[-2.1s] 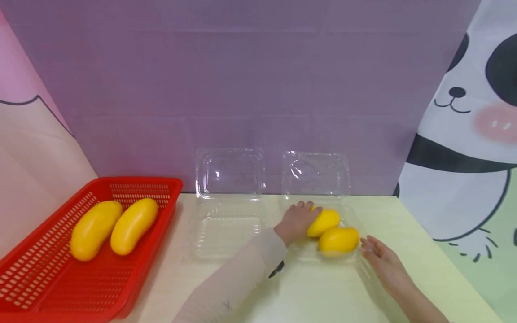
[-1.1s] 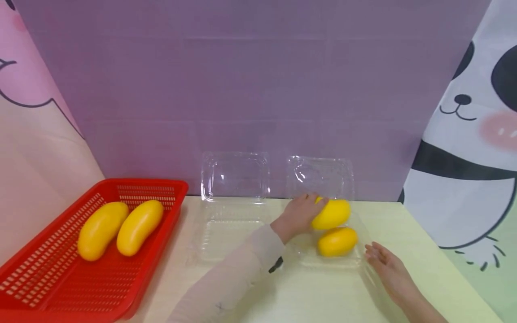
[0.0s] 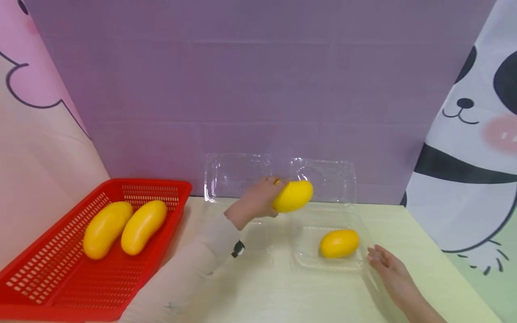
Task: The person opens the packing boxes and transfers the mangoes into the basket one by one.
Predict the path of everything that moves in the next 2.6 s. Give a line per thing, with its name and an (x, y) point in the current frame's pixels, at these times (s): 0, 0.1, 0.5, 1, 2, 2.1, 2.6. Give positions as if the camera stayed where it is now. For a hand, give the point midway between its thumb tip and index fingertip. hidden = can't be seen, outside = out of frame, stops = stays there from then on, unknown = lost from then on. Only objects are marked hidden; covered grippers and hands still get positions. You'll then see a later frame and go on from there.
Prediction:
large long yellow mango: (291, 196) (288, 196) (281, 195) (268, 201) (230, 201) (226, 201) (204, 205)
left hand: (285, 197) (282, 196) (275, 196) (263, 201) (226, 203) (222, 204) (201, 209)

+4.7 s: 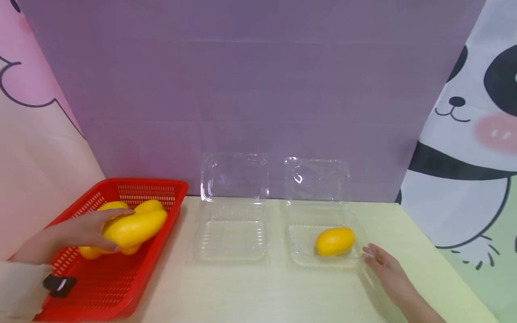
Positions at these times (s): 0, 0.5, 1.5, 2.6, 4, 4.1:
large long yellow mango: (135, 228) (131, 237) hidden (128, 259) stops

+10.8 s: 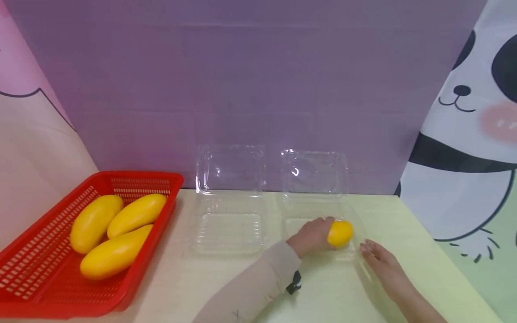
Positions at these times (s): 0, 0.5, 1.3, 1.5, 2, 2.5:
small oval yellow mango: (335, 234) (335, 234) (326, 221) (322, 214) (305, 206) (283, 196)
left hand: (337, 234) (336, 234) (326, 222) (321, 216) (306, 209) (287, 200)

